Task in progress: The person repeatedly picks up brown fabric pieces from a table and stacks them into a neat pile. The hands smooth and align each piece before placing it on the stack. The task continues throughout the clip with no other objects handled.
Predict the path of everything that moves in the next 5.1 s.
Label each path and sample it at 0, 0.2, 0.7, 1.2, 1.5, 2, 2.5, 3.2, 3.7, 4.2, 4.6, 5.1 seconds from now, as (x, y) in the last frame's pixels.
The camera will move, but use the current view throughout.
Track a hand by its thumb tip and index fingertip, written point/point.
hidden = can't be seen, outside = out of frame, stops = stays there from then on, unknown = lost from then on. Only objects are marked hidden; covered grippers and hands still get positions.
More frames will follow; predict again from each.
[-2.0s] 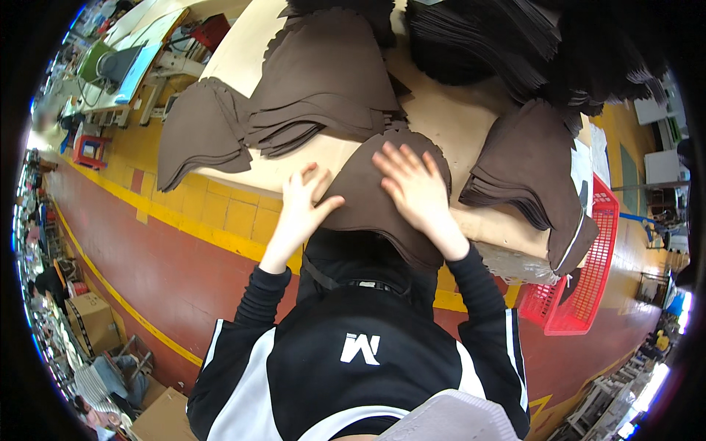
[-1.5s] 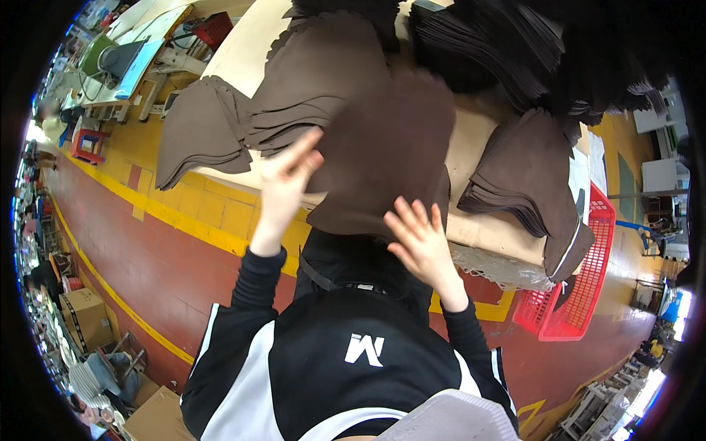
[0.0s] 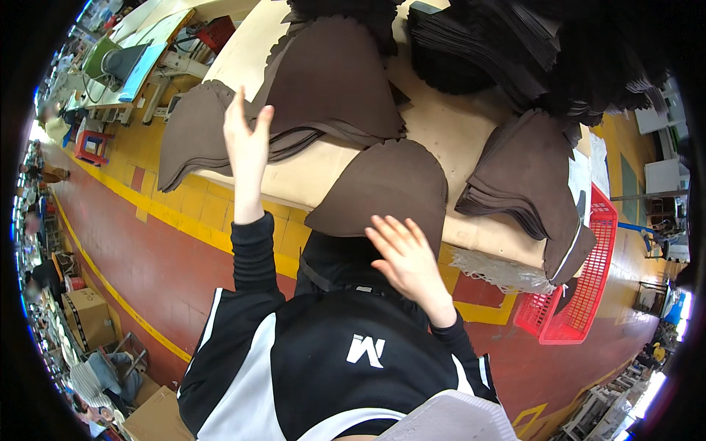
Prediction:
brown fabric piece: (388, 195) (388, 195) (387, 198) (328, 84) (331, 83) (331, 83) (331, 83) hidden hidden hidden hidden hidden
brown fabric piece: hidden hidden hidden (387, 198) (387, 198) (391, 198) (400, 197) (326, 75) (326, 75) hidden hidden hidden
brown fabric piece: hidden hidden hidden hidden hidden hidden hidden (387, 202) (386, 147) (333, 82) stops
brown fabric piece: hidden hidden hidden hidden hidden hidden hidden hidden (391, 229) (391, 229) (392, 201) (391, 202)
left hand: (266, 108)/(247, 92) (311, 167)/(303, 148) (345, 205)/(343, 181) (275, 107)/(263, 89) (336, 197)/(335, 178) (347, 214)/(337, 198) (339, 187)/(346, 176) (343, 216)/(333, 189) (316, 158)/(315, 124) (351, 221)/(341, 187) (353, 226)/(341, 191) (350, 216)/(345, 191)
right hand: (374, 263)/(373, 229) (372, 223)/(362, 200) (400, 198)/(412, 167) (394, 264)/(397, 231) (380, 223)/(376, 203) (394, 215)/(396, 197) (400, 264)/(400, 244) (415, 159)/(426, 133) (446, 248)/(456, 226) (411, 174)/(428, 146) (415, 209)/(424, 189) (411, 184)/(417, 167)

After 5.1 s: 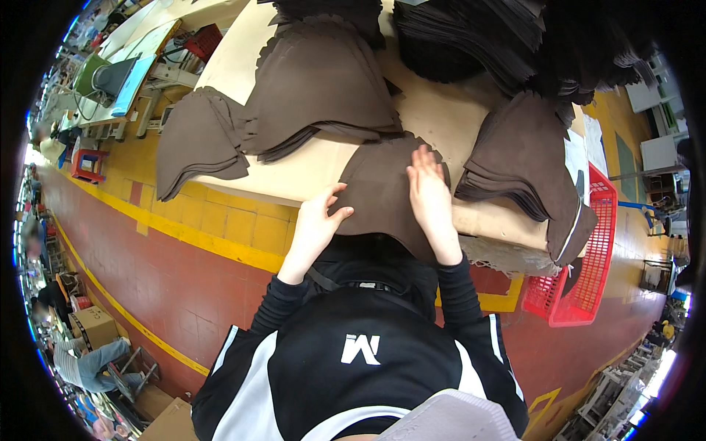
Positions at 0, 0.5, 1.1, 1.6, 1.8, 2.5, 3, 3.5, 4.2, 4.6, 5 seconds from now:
brown fabric piece: (388, 194) (319, 86) (321, 82) (321, 82) (321, 82) hidden hidden hidden hidden hidden hidden
left hand: (349, 211)/(342, 187) (263, 116)/(245, 96) (347, 218)/(335, 192) (346, 204)/(337, 187) (346, 202)/(337, 183) (342, 194)/(335, 185) (328, 199)/(333, 197) (318, 205)/(323, 203) (320, 204)/(322, 202) (321, 201)/(324, 199) (323, 199)/(327, 196)
right hand: (407, 175)/(412, 157) (402, 252)/(404, 222) (394, 180)/(401, 151) (372, 257)/(365, 221) (382, 188)/(384, 156) (394, 188)/(406, 148) (376, 286)/(355, 254) (367, 229)/(359, 200) (371, 206)/(360, 180) (352, 232)/(339, 203) (403, 159)/(408, 135)

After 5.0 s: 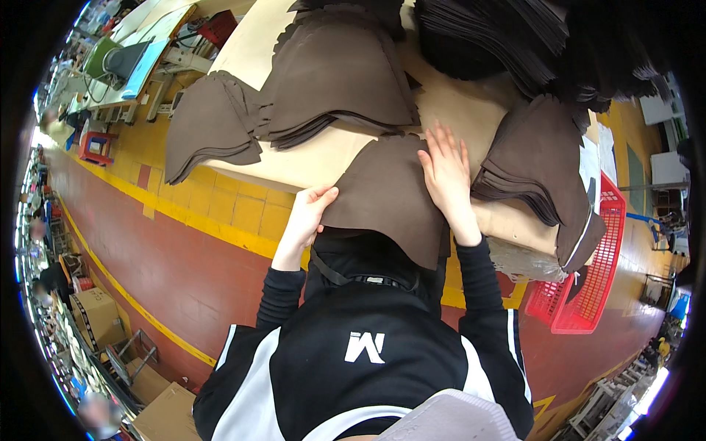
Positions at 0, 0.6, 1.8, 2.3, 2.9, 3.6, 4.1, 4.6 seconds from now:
stack of brown fabric pieces: (339, 80) (339, 80) (339, 80) (339, 80) (339, 80) (339, 80) (339, 80) (338, 100)
brown fabric piece: (389, 196) (390, 193) (387, 191) (340, 64) (338, 69) (338, 69) hidden hidden
brown fabric piece: hidden hidden hidden (389, 189) (394, 190) (393, 203) (340, 65) hidden
left hand: (336, 189)/(340, 186) (335, 186)/(340, 187) (338, 186)/(341, 182) (281, 95)/(269, 82) (351, 213)/(354, 210) (332, 210)/(334, 196) (275, 65)/(267, 64) (303, 91)/(291, 85)
right hand: (420, 154)/(426, 130) (396, 228)/(388, 206) (406, 193)/(413, 163) (399, 248)/(392, 216) (412, 165)/(418, 133) (431, 193)/(436, 161) (436, 99)/(451, 69) (386, 92)/(400, 84)

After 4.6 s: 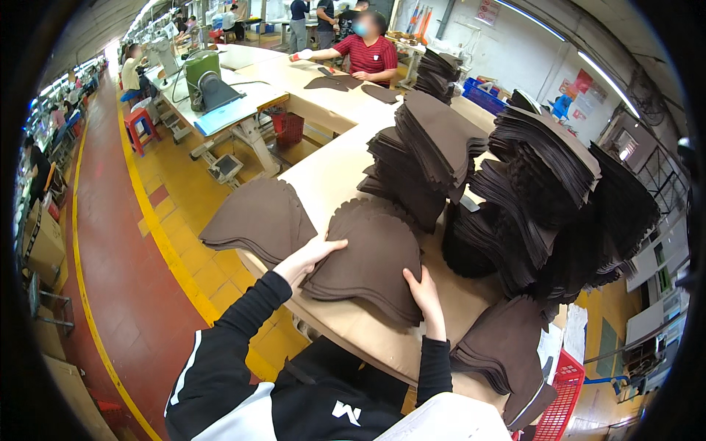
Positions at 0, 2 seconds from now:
stack of brown fabric pieces: (366, 259) (383, 303)
left hand: (347, 241)/(337, 228) (337, 310)/(345, 239)
right hand: (406, 269)/(417, 265) (396, 350)/(446, 307)

